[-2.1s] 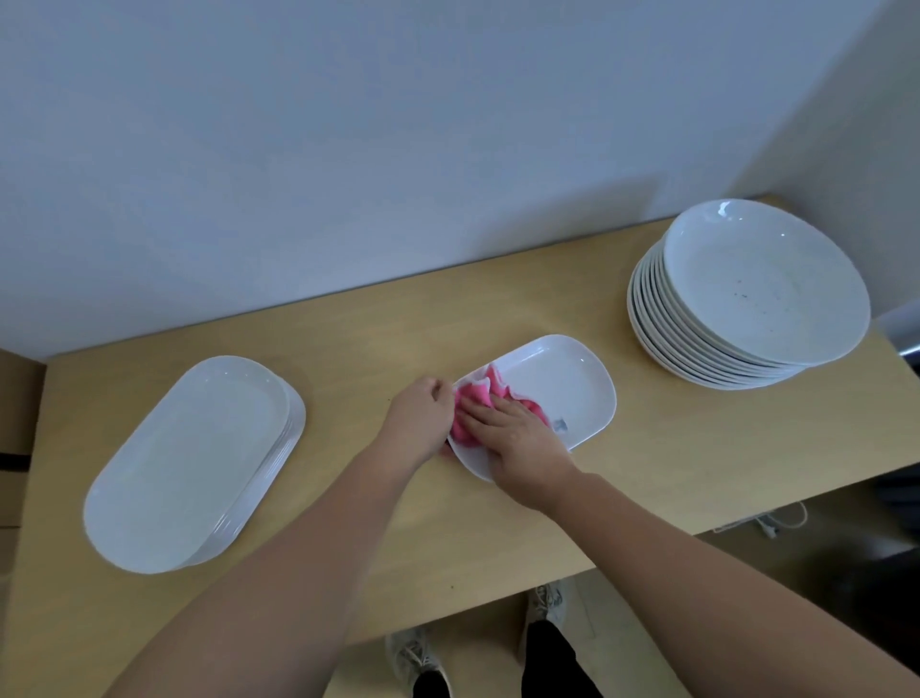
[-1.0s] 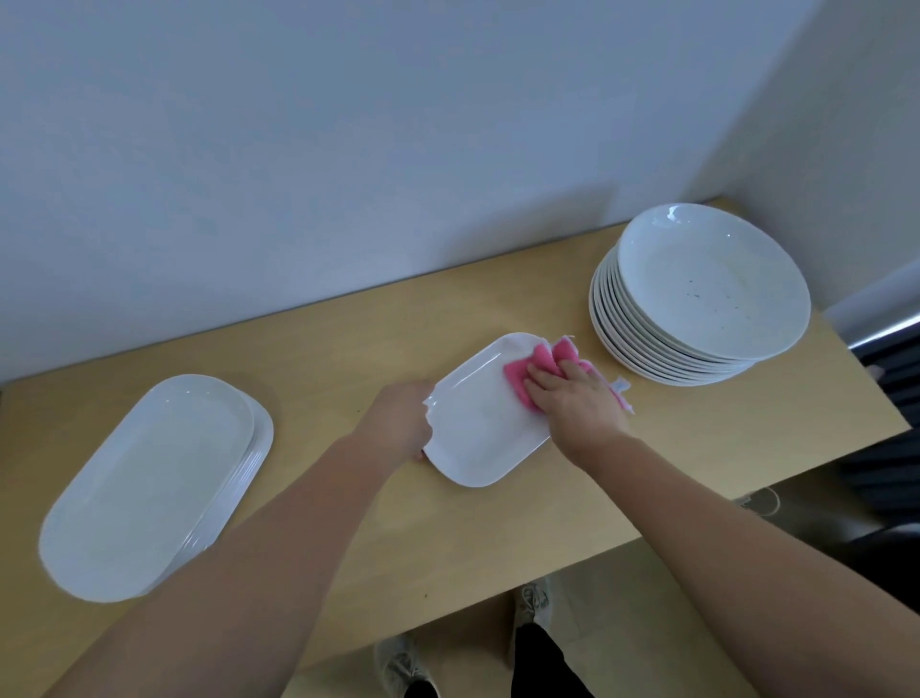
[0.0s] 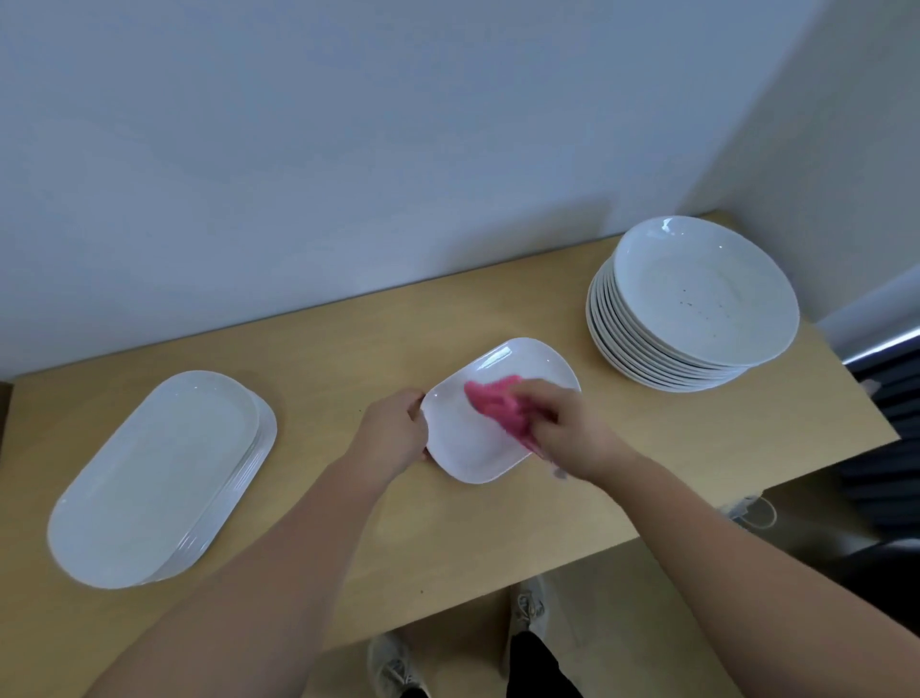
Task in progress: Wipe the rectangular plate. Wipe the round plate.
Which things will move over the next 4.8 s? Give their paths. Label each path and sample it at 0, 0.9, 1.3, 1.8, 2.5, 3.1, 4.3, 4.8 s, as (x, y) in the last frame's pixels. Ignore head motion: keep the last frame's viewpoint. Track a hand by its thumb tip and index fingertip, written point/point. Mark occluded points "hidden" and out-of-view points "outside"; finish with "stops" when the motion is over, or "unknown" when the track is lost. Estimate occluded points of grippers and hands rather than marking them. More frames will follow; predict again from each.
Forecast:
pink cloth: (506, 407) (475, 400) (470, 358) (350, 377) (298, 411) (359, 414) (812, 357) (880, 313)
white rectangular plate: (502, 410) (501, 404) (439, 379) (192, 420) (176, 459) (191, 456) (168, 459) (168, 459)
left hand: (414, 414)/(439, 413) (420, 426)/(444, 414) (343, 414)/(370, 387) (44, 511)/(79, 472) (17, 561)/(71, 534) (59, 509)/(64, 490) (608, 307)/(598, 312) (627, 300)/(623, 317)
right hand: (536, 424)/(497, 409) (473, 441)/(443, 406) (508, 384)/(467, 363) (353, 373)/(343, 347) (331, 407)/(280, 385) (394, 415)/(347, 386) (842, 367)/(827, 306) (914, 320)/(899, 265)

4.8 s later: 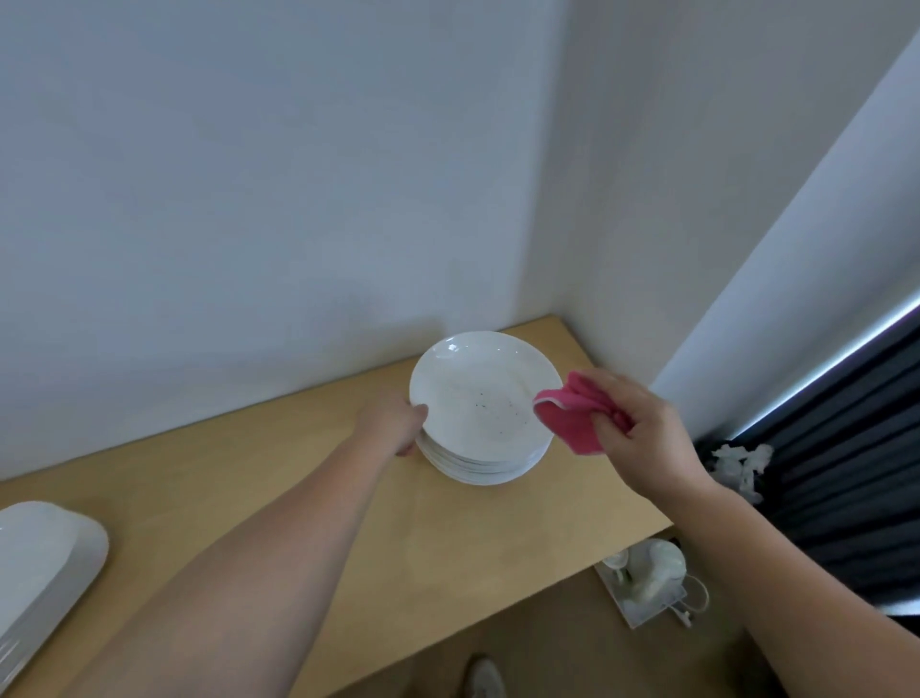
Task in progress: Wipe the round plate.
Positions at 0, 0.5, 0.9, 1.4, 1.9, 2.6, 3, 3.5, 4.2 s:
pink cloth: (572, 413) (590, 398) (584, 368) (405, 374) (312, 476) (341, 518) (284, 500) (340, 576) (345, 496)
white round plate: (484, 396) (485, 394) (486, 384) (378, 414) (291, 526) (285, 543) (306, 539) (297, 540) (308, 537)
left hand: (420, 408)/(419, 423) (413, 408)/(421, 407) (417, 417)/(431, 391) (303, 478)/(328, 432) (209, 587)/(232, 550) (208, 569)/(247, 546) (225, 566)/(255, 534) (217, 548)/(245, 524) (221, 543)/(260, 514)
right hand: (600, 417)/(572, 376) (615, 402)/(589, 362) (609, 372)/(589, 330) (437, 384)/(409, 347) (331, 471)/(305, 440) (350, 538)/(330, 502) (293, 523)/(273, 487) (343, 597)/(310, 595) (346, 544)/(334, 504)

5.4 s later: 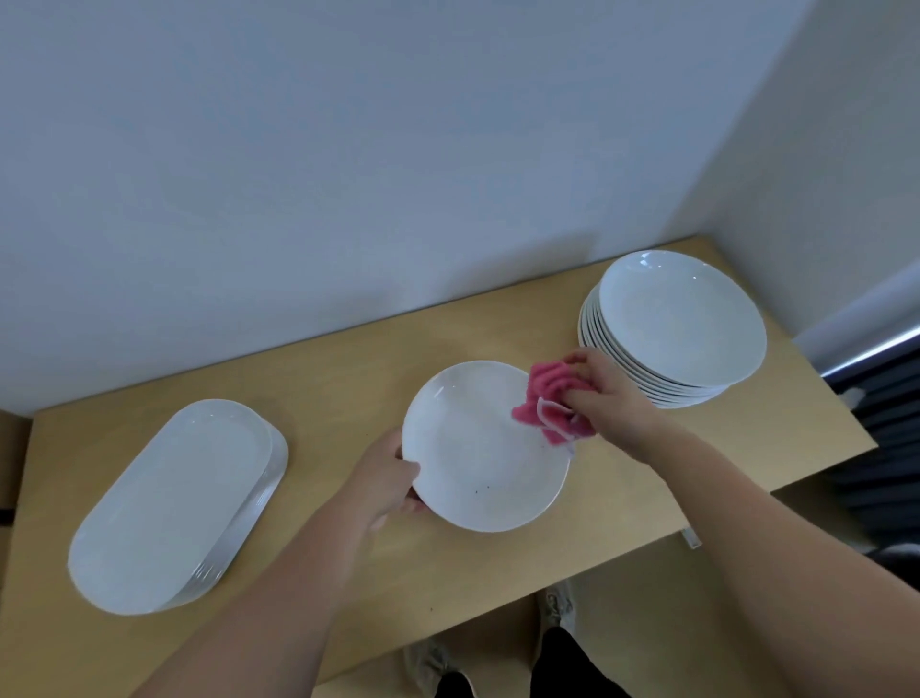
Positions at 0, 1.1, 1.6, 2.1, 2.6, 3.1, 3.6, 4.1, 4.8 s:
pink cloth: (553, 402) (499, 540) (524, 465) (521, 444) (587, 419) (652, 413) (718, 264) (625, 291) (703, 364)
white round plate: (486, 446) (486, 446) (350, 388) (370, 424) (422, 419) stops
white round plate: (683, 318) (683, 318) (683, 318) (683, 318) (683, 318) (683, 318) (649, 329) stops
left hand: (411, 475)/(435, 441) (408, 481)/(430, 450) (285, 451)/(285, 409) (311, 498)/(317, 452) (382, 477)/(383, 440) (403, 403)/(375, 382) (618, 332)/(616, 326) (613, 337)/(631, 314) (598, 318)/(622, 312)
right hand: (563, 396)/(551, 376) (516, 529)/(481, 547) (537, 439)/(504, 445) (526, 414)/(496, 424) (602, 400)/(568, 393) (662, 389)/(633, 385) (730, 272)/(713, 245) (637, 313)/(608, 282) (745, 366)/(703, 382)

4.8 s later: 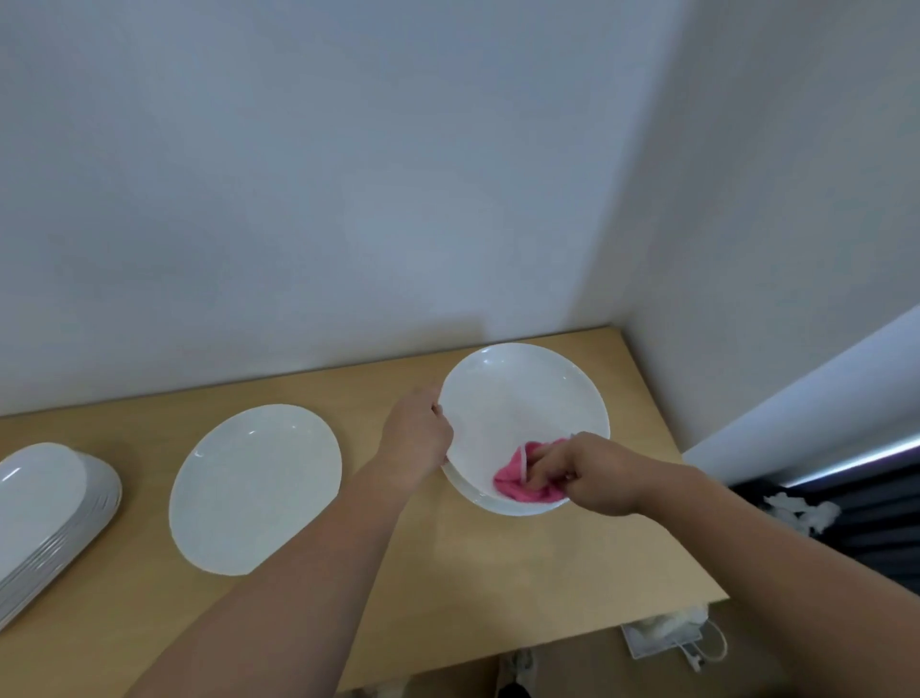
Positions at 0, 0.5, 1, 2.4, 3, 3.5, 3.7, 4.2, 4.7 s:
pink cloth: (529, 474) (556, 439) (511, 386) (483, 389) (538, 398) (567, 470) (605, 439) (570, 396) (370, 402)
white round plate: (523, 422) (520, 423) (521, 423) (525, 421) (520, 423) (518, 423) (517, 419) (483, 408) (310, 393)
left hand: (430, 410)/(460, 406) (445, 422)/(466, 379) (445, 420)/(464, 382) (440, 418)/(472, 396) (438, 418)/(457, 384) (438, 416)/(457, 398) (440, 407)/(449, 381) (402, 405)/(413, 374) (201, 432)/(210, 379)
right hand: (573, 483)/(523, 495) (587, 450)/(543, 447) (537, 410)/(498, 380) (465, 425)/(459, 383) (547, 426)/(522, 392) (587, 459)/(561, 459) (640, 439)/(594, 436) (611, 407)/(565, 383) (381, 414)/(344, 405)

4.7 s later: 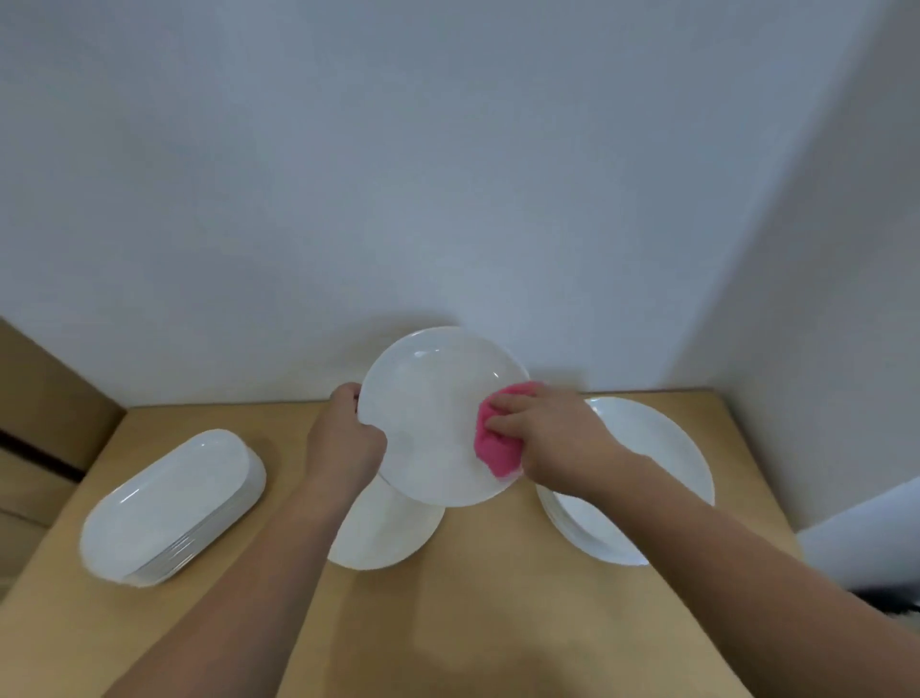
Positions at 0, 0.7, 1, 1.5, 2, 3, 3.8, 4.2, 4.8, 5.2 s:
pink cloth: (502, 430) (480, 484) (474, 493) (473, 488) (521, 454) (592, 431) (614, 512) (662, 517) (673, 469) (621, 426)
white round plate: (447, 416) (366, 492) (361, 492) (374, 493) stops
white round plate: (637, 463) (637, 463) (637, 463) (637, 463) (637, 463) (625, 476) stops
left hand: (361, 437)/(372, 394) (303, 522)/(305, 493) (300, 525)/(301, 502) (309, 523)/(313, 502) (388, 464)/(391, 435) (543, 461)/(568, 467) (544, 446)/(565, 434) (543, 451)/(561, 430) (542, 446)/(548, 421) (547, 447)/(557, 428)
right hand: (512, 441)/(478, 430) (486, 503)/(473, 499) (475, 514)/(460, 495) (479, 510)/(453, 484) (540, 477)/(509, 449) (578, 453)/(580, 418) (618, 534)/(593, 502) (654, 534)/(645, 524) (652, 492)/(658, 448) (594, 445)/(611, 408)

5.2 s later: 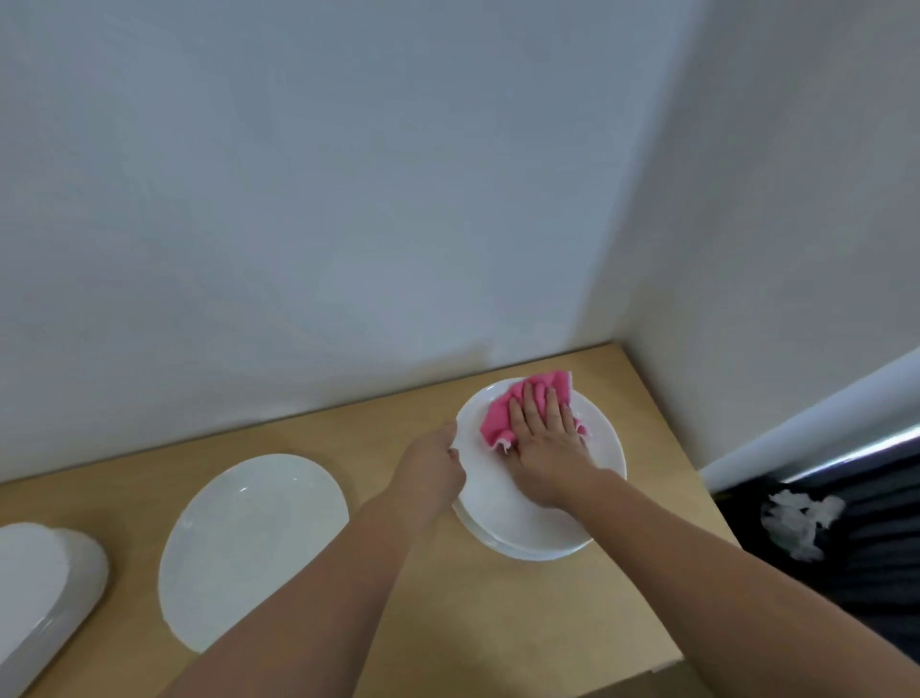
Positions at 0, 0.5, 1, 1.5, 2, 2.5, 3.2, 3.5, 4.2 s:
pink cloth: (526, 407) (483, 463) (582, 526) (640, 483) (620, 482) (631, 447) (402, 440) (359, 469) (396, 458)
white round plate: (539, 462) (538, 463) (537, 466) (536, 465) (536, 462) (514, 448) (247, 499) (235, 547) (239, 558)
left hand: (450, 450)/(460, 423) (441, 446)/(464, 451) (442, 439)/(467, 439) (447, 454)/(458, 429) (453, 446)/(459, 425) (426, 439)/(436, 408) (153, 563)/(148, 519) (149, 617)/(146, 576) (149, 619)/(156, 600)
right hand: (502, 435)/(514, 388) (482, 488)/(458, 448) (589, 531)/(616, 538) (644, 455)/(662, 484) (620, 470)/(594, 469) (620, 452)/(613, 453) (411, 442)/(407, 436) (362, 470)/(365, 471) (414, 460)/(384, 457)

